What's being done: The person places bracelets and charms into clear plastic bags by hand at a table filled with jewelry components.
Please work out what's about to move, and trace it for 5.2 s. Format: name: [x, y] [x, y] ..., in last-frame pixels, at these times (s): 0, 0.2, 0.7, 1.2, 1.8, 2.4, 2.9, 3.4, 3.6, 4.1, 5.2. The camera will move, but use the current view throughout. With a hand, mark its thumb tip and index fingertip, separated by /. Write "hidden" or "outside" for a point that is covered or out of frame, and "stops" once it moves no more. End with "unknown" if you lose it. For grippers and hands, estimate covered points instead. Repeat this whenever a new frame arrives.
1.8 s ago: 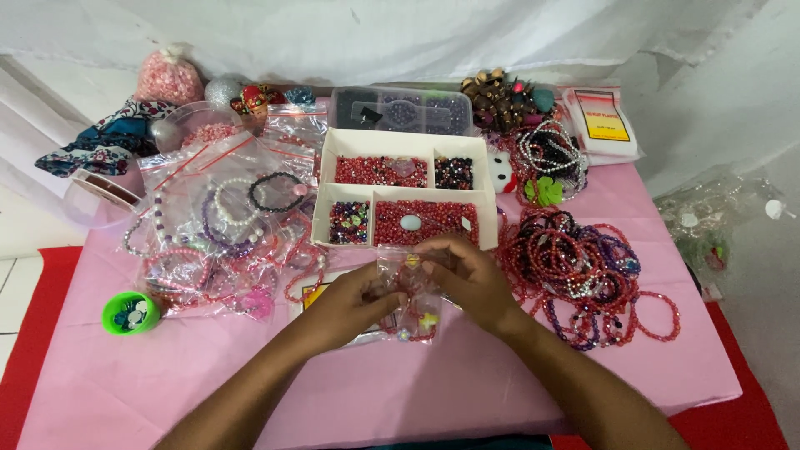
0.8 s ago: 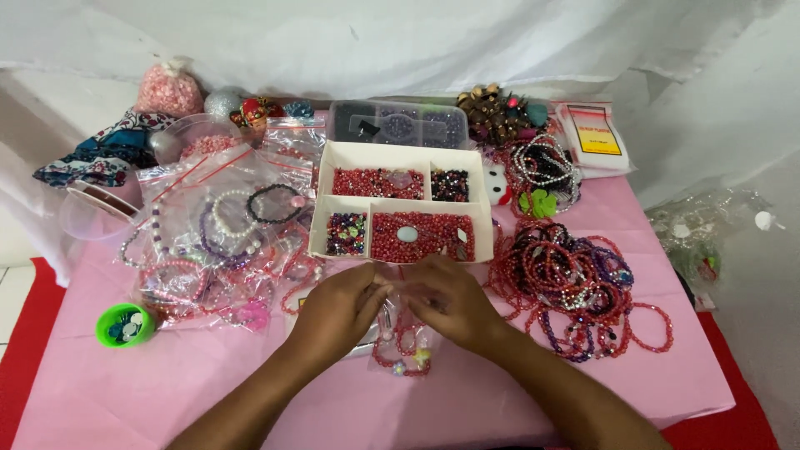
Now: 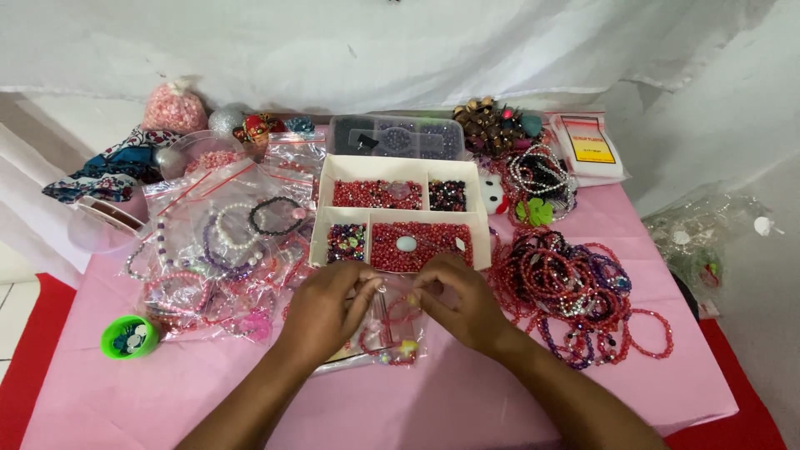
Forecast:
clear zip bag with red seal: [390, 320] [388, 312] [408, 298] [386, 258] [194, 191] [188, 201] [213, 209] stops
red bracelet with yellow charms: [390, 335] [384, 322] [408, 304] [385, 264] [212, 195] [211, 208] [210, 219] stops
pack of zip bags with yellow label: [344, 350] [344, 350] [344, 350] [344, 350] [344, 350] [344, 350] [344, 350] [380, 323] [385, 318] [373, 324] [376, 323]
left hand: [381, 283]/[377, 277] [367, 274]/[360, 268] [380, 291]/[374, 255] [356, 273]/[340, 241] [199, 213]/[162, 196] [270, 225]/[238, 189] [397, 324]/[394, 285] [387, 362]/[401, 287] [392, 357]/[397, 281] stops
right hand: [417, 291]/[415, 290] [422, 280]/[421, 279] [446, 269]/[437, 267] [458, 263]/[458, 253] [443, 270]/[444, 256] [438, 274]/[432, 267] [443, 273]/[434, 269] [421, 284]/[418, 295] [416, 296]/[407, 295] [404, 323]/[379, 314] [402, 309]/[415, 321]

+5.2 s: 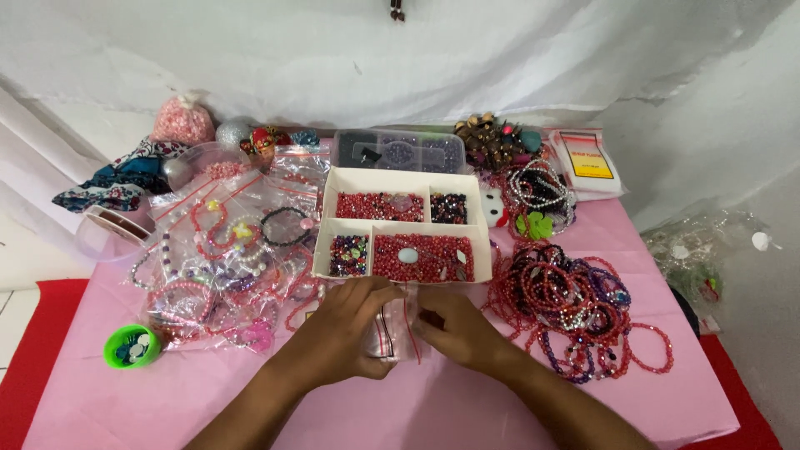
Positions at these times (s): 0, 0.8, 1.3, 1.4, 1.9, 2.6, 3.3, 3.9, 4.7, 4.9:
clear zip bag with red seal: hidden [422, 314] [412, 297] [411, 301] [392, 275] [398, 309] [396, 317] [393, 296] [390, 276] [386, 283]
pack of zip bags with yellow label: [378, 331] [377, 330] [373, 341] [363, 345] stops
left hand: [387, 365]/[401, 294] [388, 365]/[400, 296] [419, 372]/[417, 278] [401, 343]/[401, 284] [351, 277]/[356, 273] [402, 327]/[407, 320] [406, 329]/[390, 331] [372, 295]/[361, 314] [362, 288]/[346, 261] [355, 275]/[366, 267]
right hand: [402, 318]/[415, 331] [425, 297]/[433, 308] [447, 275]/[449, 276] [440, 283]/[447, 276] [432, 290]/[428, 300] [398, 329]/[419, 337] [405, 324]/[407, 334] [418, 309]/[429, 323] [425, 312]/[406, 288] [425, 314]/[412, 326]

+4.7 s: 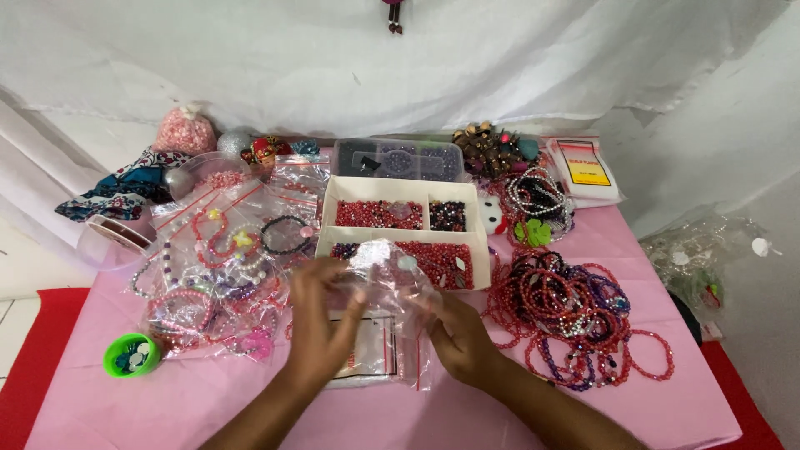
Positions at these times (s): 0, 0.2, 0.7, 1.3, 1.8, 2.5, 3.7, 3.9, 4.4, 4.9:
clear zip bag with red seal: [390, 283] [386, 290] [391, 295] [395, 306] [385, 291] [384, 304] [394, 307] [397, 305] [410, 332] [406, 330]
left hand: [363, 295]/[346, 268] [355, 282]/[367, 275] [357, 284]/[360, 291] [357, 285]/[355, 300] [338, 280]/[338, 292] [333, 277]/[336, 278] [400, 328]/[392, 303] [380, 313]/[383, 302] [399, 346]/[409, 326] [391, 341]/[400, 323]
right hand: [426, 319]/[407, 295] [426, 321]/[412, 333] [430, 299]/[435, 286] [434, 298]/[429, 301] [427, 305]/[420, 303] [407, 339]/[406, 283] [406, 323]/[404, 291] [412, 314]/[413, 322] [537, 302]/[556, 247] [572, 283]/[576, 275]

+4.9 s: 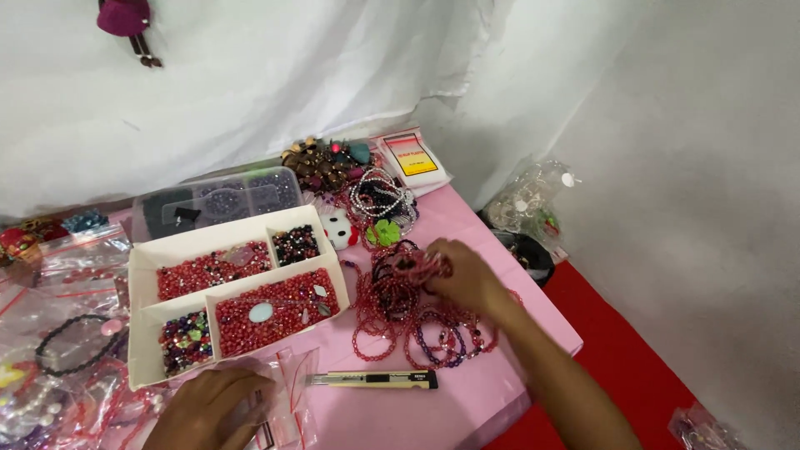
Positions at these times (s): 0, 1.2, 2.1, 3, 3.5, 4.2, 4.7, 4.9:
clear zip bag with red seal: [278, 387] [272, 385] [256, 404] [259, 425] stops
red bead bracelet: hidden [452, 259] [317, 382] [274, 386] [255, 394] stops
left hand: [263, 408]/[268, 384] [251, 412]/[262, 381] [271, 431]/[273, 383] [243, 401]/[249, 396] [245, 405]/[242, 394] [241, 406]/[235, 393] [249, 406]/[236, 397] [249, 406]/[236, 395]
right hand: [422, 276]/[425, 266] [455, 245]/[450, 254] [303, 355]/[293, 357] [275, 393]/[252, 366] [276, 377]/[254, 377] [278, 386]/[266, 384] [277, 380]/[267, 380] [282, 378]/[269, 375]

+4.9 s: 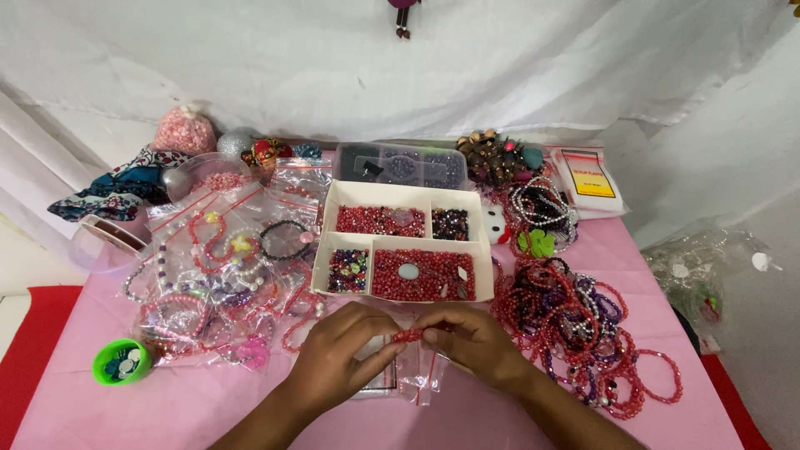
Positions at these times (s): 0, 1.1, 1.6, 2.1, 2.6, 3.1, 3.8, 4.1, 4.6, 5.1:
clear zip bag with red seal: [405, 363] [399, 315] [403, 324] [400, 331] [400, 345] [401, 352] [399, 350] [397, 355] [389, 338] [392, 358]
red bead bracelet: [408, 336] [442, 301] [442, 313] [426, 323] [413, 332] [420, 325] [408, 318] [397, 353] [392, 339] [393, 367]
left hand: [405, 345]/[399, 330] [363, 309]/[369, 302] [365, 315]/[374, 302] [374, 317]/[380, 307] [395, 336]/[406, 324] [395, 340]/[402, 333] [387, 325]/[393, 325] [393, 334]/[401, 330] [385, 321]/[389, 319] [391, 327]/[395, 319]
right hand: [426, 334]/[413, 327] [457, 304]/[447, 290] [457, 317]/[447, 300] [426, 322]/[415, 307] [414, 339]/[408, 324] [431, 322]/[426, 312] [438, 314]/[434, 302] [430, 320]/[416, 317] [432, 317]/[415, 307] [410, 344]/[420, 348]

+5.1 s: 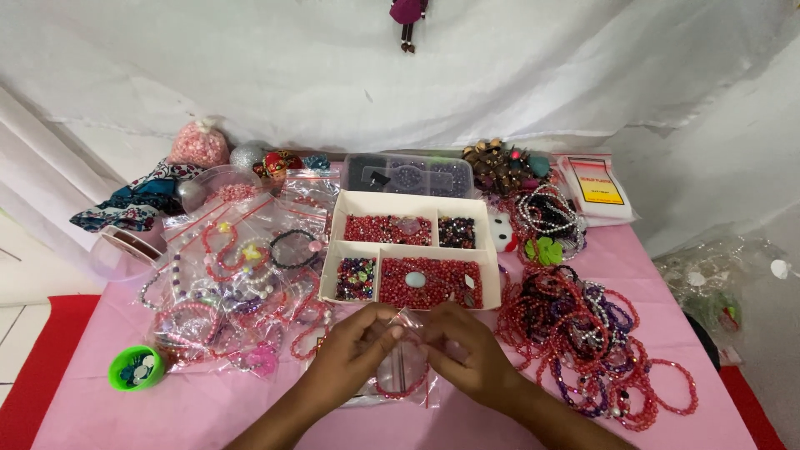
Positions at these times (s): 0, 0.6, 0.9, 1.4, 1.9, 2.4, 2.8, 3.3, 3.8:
clear zip bag with red seal: [400, 361] [409, 374] [404, 384] [404, 381] [387, 349] [400, 330] [211, 230] [222, 243] [235, 252]
red bead bracelet: [401, 370] [411, 388] [403, 399] [405, 395] [381, 362] [394, 349] [222, 245] [229, 253] [235, 260]
left hand: [399, 331]/[404, 323] [406, 341]/[410, 336] [407, 353]/[403, 355] [412, 351]/[402, 355] [375, 310]/[375, 312] [392, 330]/[398, 308] [210, 236]/[162, 219] [279, 249]/[243, 213] [427, 424]/[432, 339]
right hand: [418, 348]/[428, 351] [419, 346]/[413, 332] [421, 350]/[417, 348] [427, 355]/[426, 355] [430, 341]/[440, 351] [453, 315]/[446, 311] [457, 309]/[447, 313] [452, 311]/[445, 323] [441, 322]/[444, 332]

